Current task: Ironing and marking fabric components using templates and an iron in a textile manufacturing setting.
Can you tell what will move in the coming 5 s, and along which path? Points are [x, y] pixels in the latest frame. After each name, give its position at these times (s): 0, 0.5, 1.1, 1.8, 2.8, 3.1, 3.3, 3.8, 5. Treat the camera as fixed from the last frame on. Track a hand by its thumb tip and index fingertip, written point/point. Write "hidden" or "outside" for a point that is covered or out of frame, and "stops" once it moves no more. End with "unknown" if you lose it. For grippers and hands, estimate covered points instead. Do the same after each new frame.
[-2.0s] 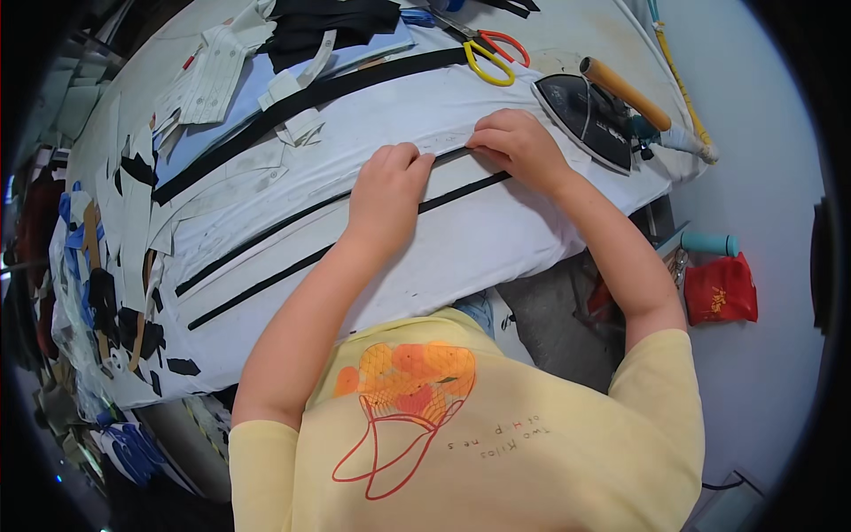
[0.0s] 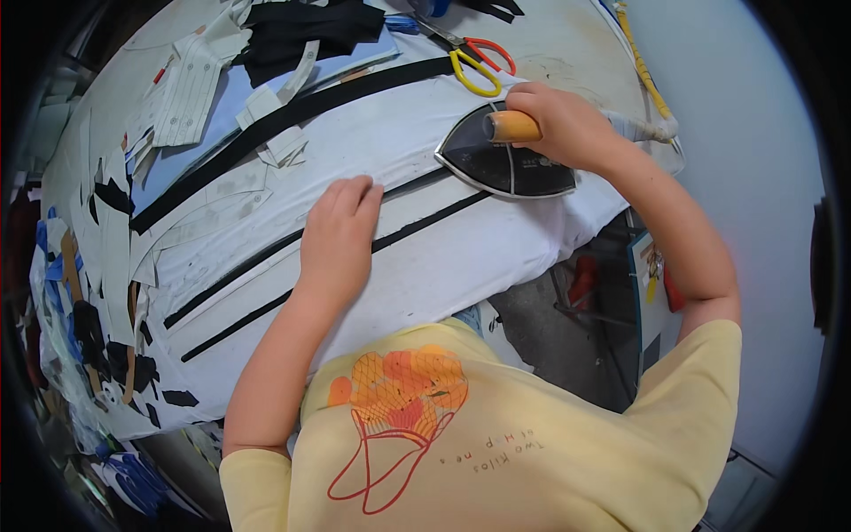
steam iron with wooden handle: [512, 149] [429, 179] [357, 212] [290, 258] [218, 310] [208, 319] [193, 332] [201, 329] [576, 124]
long black fabric strip: [366, 226] [340, 242] [301, 264] [270, 287] [211, 342] [206, 345] [199, 351] stops
left hand: [373, 216]/[379, 186] [353, 242]/[362, 222] [285, 268]/[293, 252] [228, 301]/[230, 280] [188, 342]/[186, 324] [183, 343]/[179, 322] [182, 348]/[176, 332] [152, 352]/[146, 344] [278, 287]/[272, 267]
right hand: [519, 136]/[512, 114] [449, 159]/[432, 149] [378, 189]/[366, 178] [309, 247]/[293, 232] [225, 298]/[208, 273] [213, 306]/[197, 279] [195, 316]/[178, 291] [203, 304]/[188, 290] [481, 170]/[478, 146]

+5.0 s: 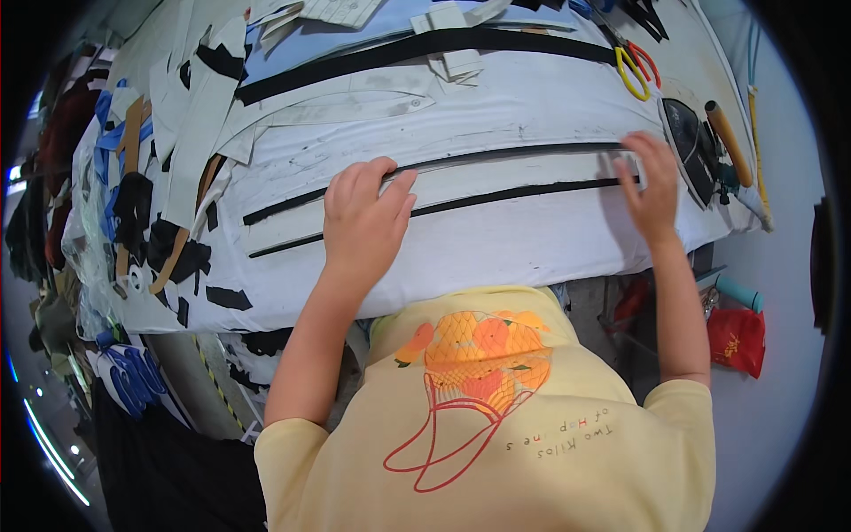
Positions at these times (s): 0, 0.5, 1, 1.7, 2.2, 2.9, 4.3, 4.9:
long black fabric strip: [445, 182] [465, 178] [468, 174] [475, 171] [475, 167] [483, 172] [442, 178] [463, 178]
long white card template: [445, 184] [464, 179] [465, 176] [498, 168] [503, 163] [446, 179] [123, 332] [225, 113]
left hand: [404, 200]/[408, 176] [416, 171]/[407, 165] [427, 168]/[426, 156] [493, 170]/[505, 152] [501, 165]/[509, 151] [550, 174]/[560, 156] unknown
right hand: [623, 159]/[629, 138] [553, 191]/[557, 171] [523, 158]/[528, 151] [559, 148]/[566, 145] [575, 147]/[581, 139] [624, 190]/[625, 178] [619, 192]/[628, 181] [526, 206]/[527, 150]

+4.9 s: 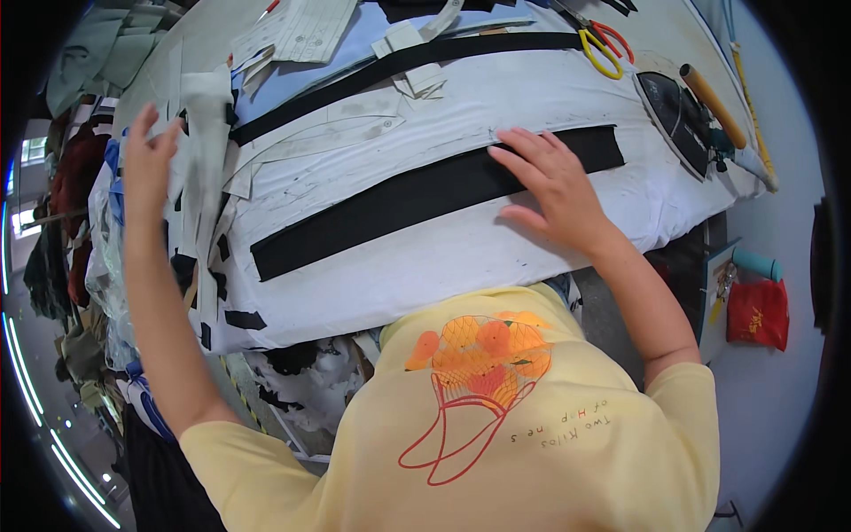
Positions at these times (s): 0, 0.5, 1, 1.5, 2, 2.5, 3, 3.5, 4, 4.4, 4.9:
long black fabric strip: [441, 188] [440, 192] [438, 193] [435, 183] [433, 184] [431, 192] [435, 184] [480, 173] [493, 168] [506, 169] [513, 167]
left hand: [173, 124]/[157, 104] [416, 245]/[421, 232] [407, 221]/[410, 213] [402, 204]/[403, 194] [325, 222]/[319, 216] [316, 223]/[308, 217] [435, 206]/[444, 187] [450, 199]/[474, 171] [498, 197]/[514, 166] [511, 192]/[537, 166] [517, 183]/[549, 153]
right hand: [508, 206]/[499, 151] [493, 196]/[485, 174] [494, 199]/[487, 179] [486, 190]/[492, 178] [473, 167]/[487, 162] unknown

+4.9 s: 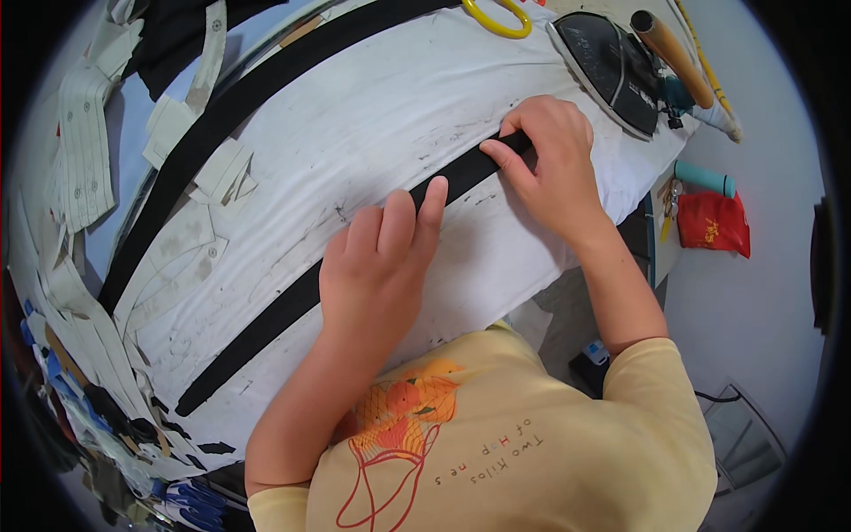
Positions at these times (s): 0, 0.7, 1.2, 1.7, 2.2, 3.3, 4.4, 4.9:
steam iron with wooden handle: [620, 72] [620, 72] [620, 72] [620, 72] [613, 74] [467, 185] [356, 262] [350, 270]
long black fabric strip: [388, 223] [398, 214] [394, 215] [396, 208] [364, 237] [339, 263] [283, 310] [286, 309]
left hand: [400, 242]/[434, 188] [396, 237]/[435, 182] [403, 232]/[435, 181] [448, 205]/[483, 160] [441, 201]/[477, 158] [291, 312]/[263, 305] [269, 311]/[255, 325] [226, 350]/[217, 362]
right hand: [494, 146]/[513, 136] [516, 132]/[532, 129] [522, 175]/[516, 152] [515, 195]/[520, 149] [637, 69]/[656, 58] [529, 196]/[507, 185] [421, 296]/[391, 276] [394, 301]/[383, 294]

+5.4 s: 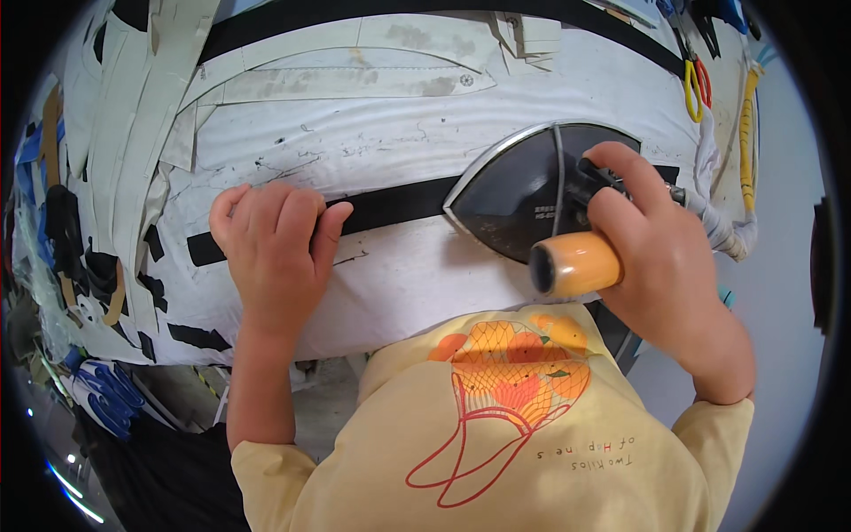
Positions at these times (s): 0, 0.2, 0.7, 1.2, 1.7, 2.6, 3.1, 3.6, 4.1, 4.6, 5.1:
steam iron with wooden handle: [552, 197] [548, 197] [492, 204] [450, 212] [350, 232] [288, 251] [235, 266] [188, 294] [442, 263] [710, 211] [730, 204]
long black fabric strip: [439, 197] [437, 197] [382, 207] [352, 214] [281, 230] [245, 241] [219, 251] [263, 236] [321, 218] [482, 164] [518, 162]
left hand: [342, 205]/[316, 212] [336, 205]/[308, 210] [330, 206]/[301, 211] [257, 224]/[235, 230] [260, 224]/[238, 230] [226, 237]/[206, 247] [207, 248]/[199, 245] [142, 277]/[141, 272] [196, 256]/[206, 257] [262, 225]/[231, 209] [269, 248]/[250, 237]
right hand: [595, 241]/[613, 229] [589, 240]/[609, 228] [535, 254]/[565, 233] [502, 262]/[535, 242] [430, 270]/[433, 257] [380, 289]/[367, 270] [323, 281]/[302, 265] [242, 272]/[215, 257] [508, 253]/[524, 198] [725, 202]/[737, 186] [582, 232]/[555, 216]

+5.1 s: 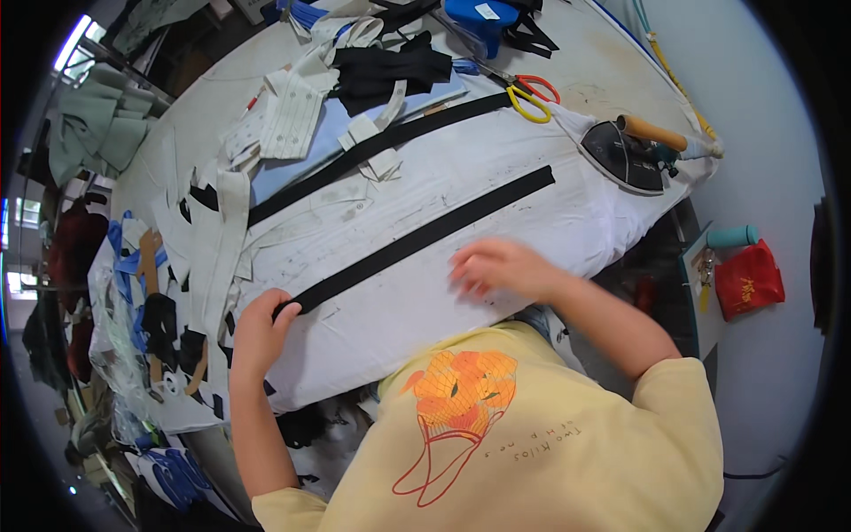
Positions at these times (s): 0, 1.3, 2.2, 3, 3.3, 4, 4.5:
long black fabric strip: [425, 235] [379, 115] [399, 70] [406, 69] stops
long white card template: [223, 255] [223, 255] [223, 255] [223, 255] [223, 255] [219, 229] [208, 244]
long pressed black fabric band: [372, 146] [390, 114] [402, 74] [411, 72] stops
left hand: [293, 310]/[284, 307] [339, 136]/[339, 130] [451, 234]/[463, 224] [474, 252]/[479, 242] [461, 237]/[466, 222] [212, 217]/[203, 206] [369, 300]/[364, 268]
right hand: [476, 255]/[462, 256] [405, 162]/[422, 88] [410, 70]/[407, 49] [517, 259]/[499, 237] [524, 261]/[502, 239] [520, 259]/[495, 237] [392, 103]/[383, 60]

